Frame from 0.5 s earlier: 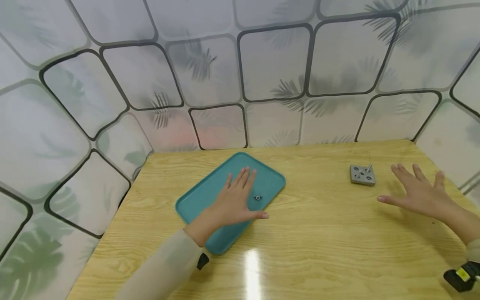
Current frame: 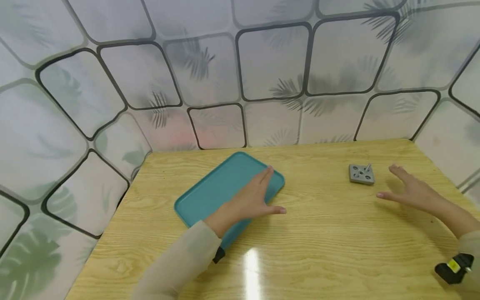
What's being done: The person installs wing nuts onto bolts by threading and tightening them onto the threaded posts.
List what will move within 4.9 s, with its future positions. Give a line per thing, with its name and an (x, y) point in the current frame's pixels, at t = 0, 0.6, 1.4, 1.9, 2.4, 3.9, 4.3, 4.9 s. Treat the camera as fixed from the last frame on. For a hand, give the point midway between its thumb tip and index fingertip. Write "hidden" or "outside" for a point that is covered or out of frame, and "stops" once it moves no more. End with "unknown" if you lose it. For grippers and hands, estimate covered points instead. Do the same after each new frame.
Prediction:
square metal plate with threaded posts: (361, 174) (361, 174) (361, 174) (361, 174) (361, 174) (348, 183) (345, 186) (335, 187)
left hand: (279, 187) (293, 173) (308, 173) (319, 171) (333, 177) (340, 184) (335, 187) (327, 188)
right hand: (383, 179) (387, 176) (381, 174) (377, 173) (372, 173) (356, 184) (352, 186) (343, 188)

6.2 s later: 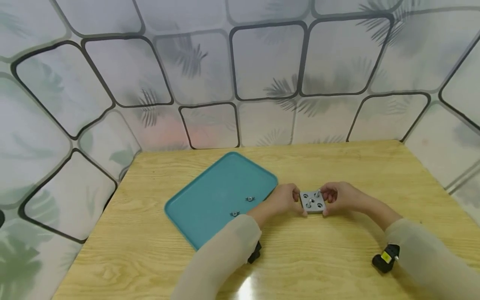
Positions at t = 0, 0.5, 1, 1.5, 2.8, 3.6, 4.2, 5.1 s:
square metal plate with threaded posts: (313, 202) (305, 206) (300, 211) (295, 215) (285, 226) stops
left hand: (303, 204) (297, 208) (291, 215) (286, 220) (275, 230) (274, 230) (270, 227) (246, 210)
right hand: (321, 202) (314, 206) (308, 212) (303, 217) (293, 227) stops

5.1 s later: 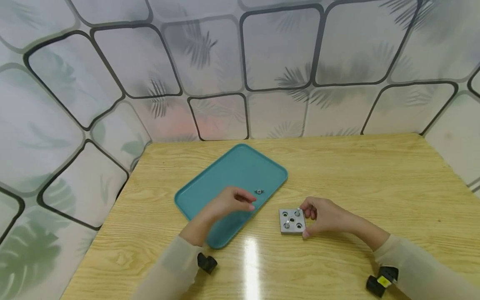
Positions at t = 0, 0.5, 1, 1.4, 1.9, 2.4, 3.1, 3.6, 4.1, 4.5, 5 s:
small metal wing nut: (243, 206) (243, 206) (244, 206) (244, 203) (251, 204) (273, 209) (286, 220) (288, 223) (286, 222) stops
left hand: (255, 204) (239, 206) (242, 207) (242, 204) (250, 205) (269, 211) (282, 222) (285, 225) (283, 222) (286, 221) (287, 216)

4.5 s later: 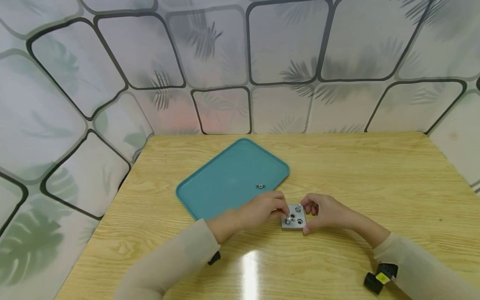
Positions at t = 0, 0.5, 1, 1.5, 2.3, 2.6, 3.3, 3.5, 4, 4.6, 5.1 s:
left hand: (287, 216) (288, 212) (285, 206) (290, 217) (282, 210) (285, 210) (283, 212) stops

